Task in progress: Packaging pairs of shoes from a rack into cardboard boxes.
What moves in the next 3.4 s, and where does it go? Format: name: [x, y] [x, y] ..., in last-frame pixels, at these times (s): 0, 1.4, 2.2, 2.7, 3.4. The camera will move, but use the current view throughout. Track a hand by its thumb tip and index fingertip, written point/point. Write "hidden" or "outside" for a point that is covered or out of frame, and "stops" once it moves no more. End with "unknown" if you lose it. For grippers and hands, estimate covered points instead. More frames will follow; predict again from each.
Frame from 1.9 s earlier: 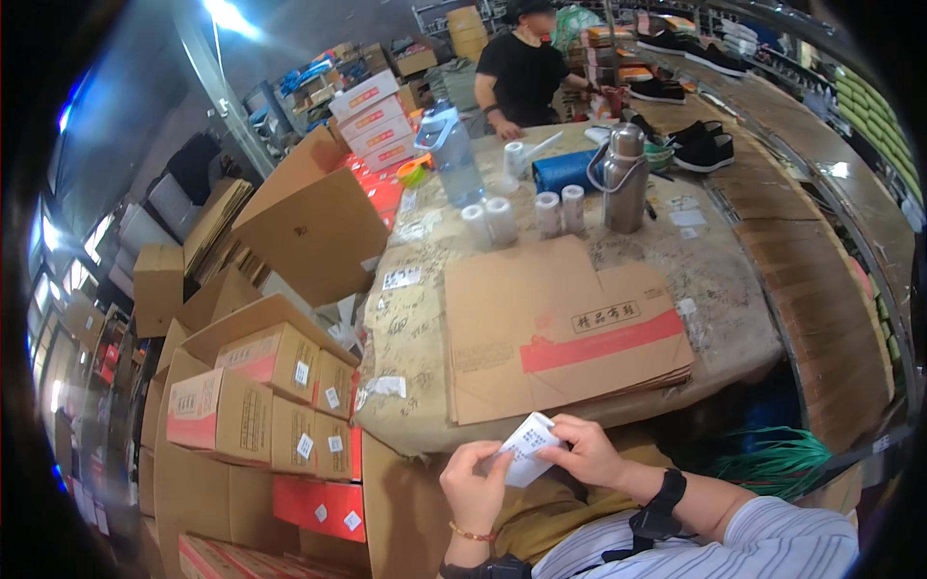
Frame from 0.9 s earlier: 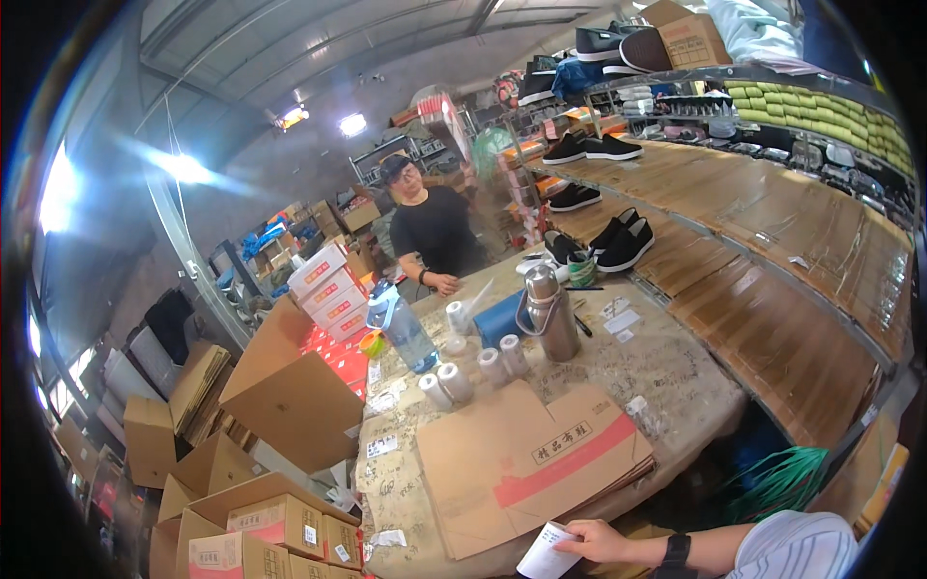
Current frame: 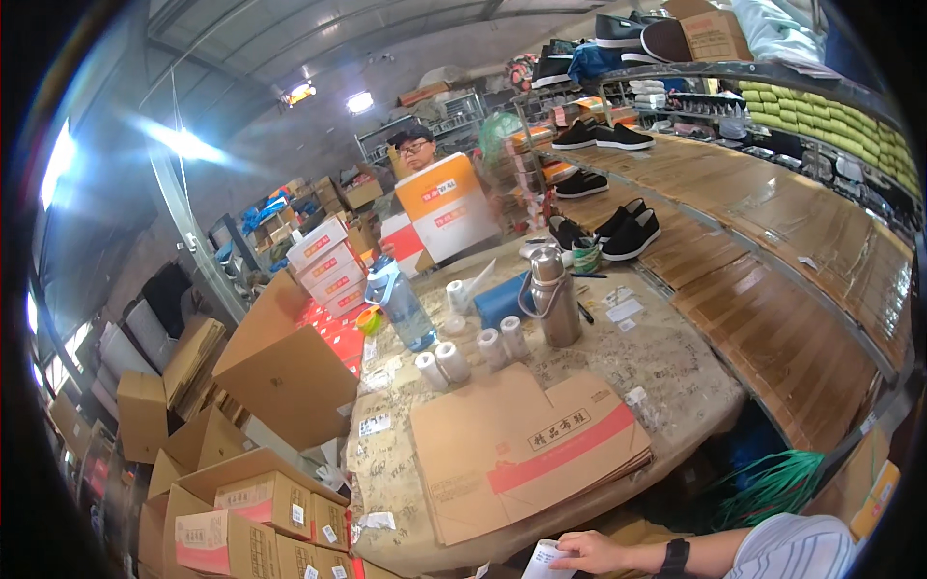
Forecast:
white label roll: [549, 562] [550, 564] [551, 572] [549, 575] [515, 521]
small white sticker: hidden [491, 571] [278, 565] [248, 562] [248, 562]
left hand: outside/[476, 578] outside/[485, 577] outside/[288, 575] [319, 577]/outside [488, 540]/[485, 516]
right hand: [554, 564]/[554, 555] [556, 568]/[559, 562] [563, 570]/[568, 560] [562, 574]/[569, 563] [536, 518]/[526, 512]

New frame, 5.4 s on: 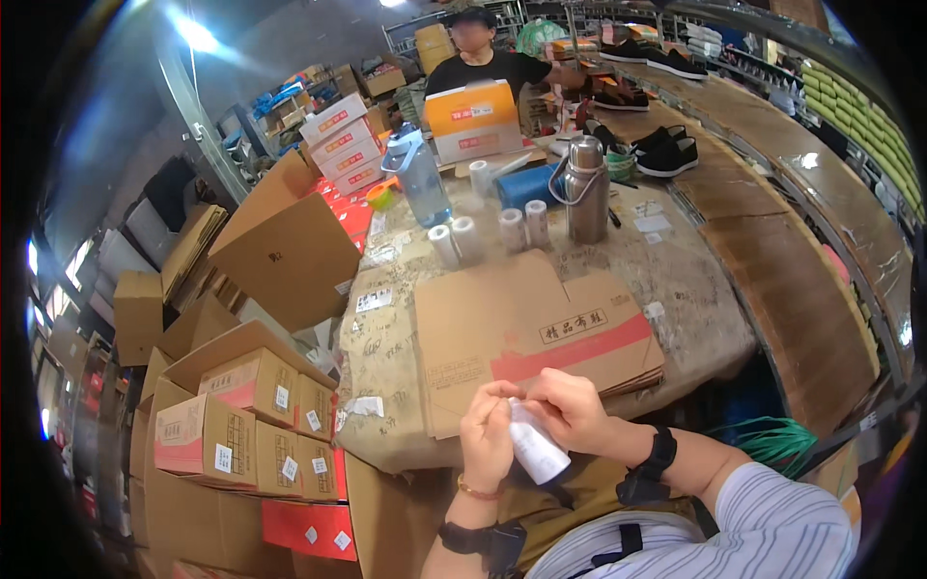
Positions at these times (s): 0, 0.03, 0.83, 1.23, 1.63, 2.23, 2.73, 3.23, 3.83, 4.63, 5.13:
white label roll: [536, 446] [530, 443] [521, 372] [492, 242] [480, 236] stops
white label roll: [513, 230] [513, 230] [513, 230] [513, 230] [513, 230] [513, 230] [514, 230] [469, 397] [482, 490] [455, 492] [475, 490]
white backing paper scrap: hidden hidden [555, 417] [525, 276] [498, 274] [338, 327] hidden hidden hidden hidden hidden
left hand: [502, 403]/[519, 406] [495, 402]/[512, 401] [466, 400]/[477, 393] [458, 412]/[458, 408] [449, 409]/[448, 400] [348, 337]/[351, 341] [395, 366]/[368, 346] [467, 431]/[429, 403] [465, 498]/[473, 474] [443, 504]/[437, 487] [462, 505]/[449, 487]
right hand: [525, 403]/[531, 400] [530, 400]/[535, 398] [539, 381]/[535, 375] [500, 250]/[505, 248] [481, 248]/[480, 232] [507, 279]/[502, 261] [521, 235]/[521, 223] [497, 393]/[490, 370] [504, 473]/[489, 453] [481, 501]/[473, 488] [493, 508]/[493, 489]

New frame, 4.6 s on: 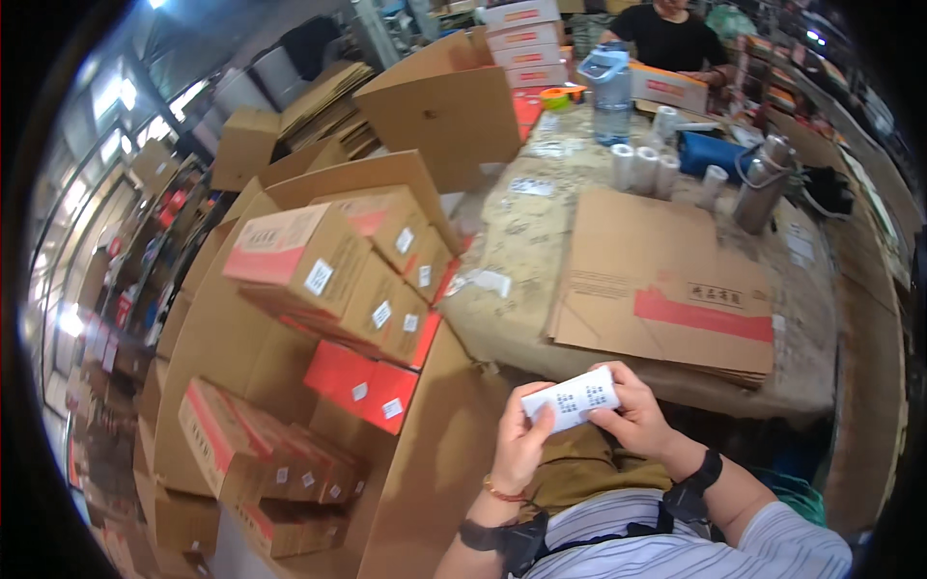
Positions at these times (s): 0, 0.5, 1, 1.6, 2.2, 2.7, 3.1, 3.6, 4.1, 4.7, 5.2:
white label roll: [571, 398] [596, 403] [616, 373] [592, 393] [638, 326] [697, 177] stops
white label roll: [711, 187] [711, 187] [711, 187] [711, 187] [711, 187] [714, 191] [717, 194] [677, 298] [624, 395] [630, 385] [611, 395]
small white sticker: hidden hidden [530, 411] [253, 481] hidden hidden hidden hidden [252, 477] stops
left hand: [552, 406]/[551, 386] [570, 414]/[571, 390] [515, 414]/[499, 415] [278, 482]/[263, 479] [598, 456]/[611, 433] [598, 442]/[604, 421] [598, 444]/[605, 422] [612, 412]/[607, 368] [605, 405]/[599, 394] [495, 578]/[534, 578] outside
right hand: [590, 418]/[587, 401] [601, 429]/[609, 410] [631, 386]/[626, 374] [612, 398]/[606, 388] [651, 345]/[656, 330] [695, 184]/[701, 176] [716, 201]/[722, 190] [701, 308]/[706, 299] [634, 407]/[643, 398] [657, 384]/[658, 385] [635, 394]/[638, 394]

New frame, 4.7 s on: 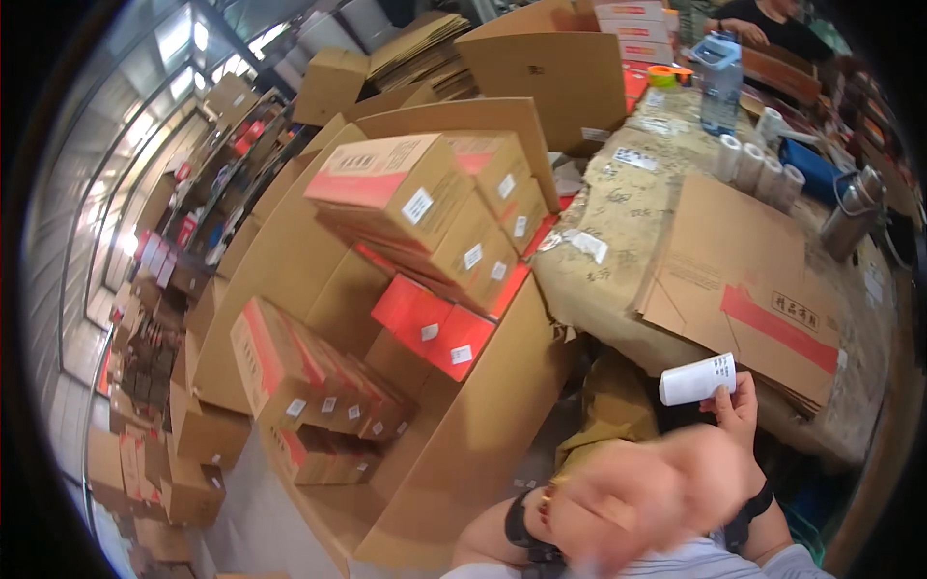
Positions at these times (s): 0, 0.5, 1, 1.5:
white label roll: [698, 379] [677, 386] [666, 381] [644, 386]
small white sticker: hidden hidden [345, 492] [416, 431]
left hand: [575, 564]/[610, 567] outside [325, 468]/[371, 499] [401, 393]/[425, 422]
right hand: [724, 384]/[724, 386] [702, 389]/[705, 390] [682, 385]/[686, 386] [671, 388]/[677, 387]

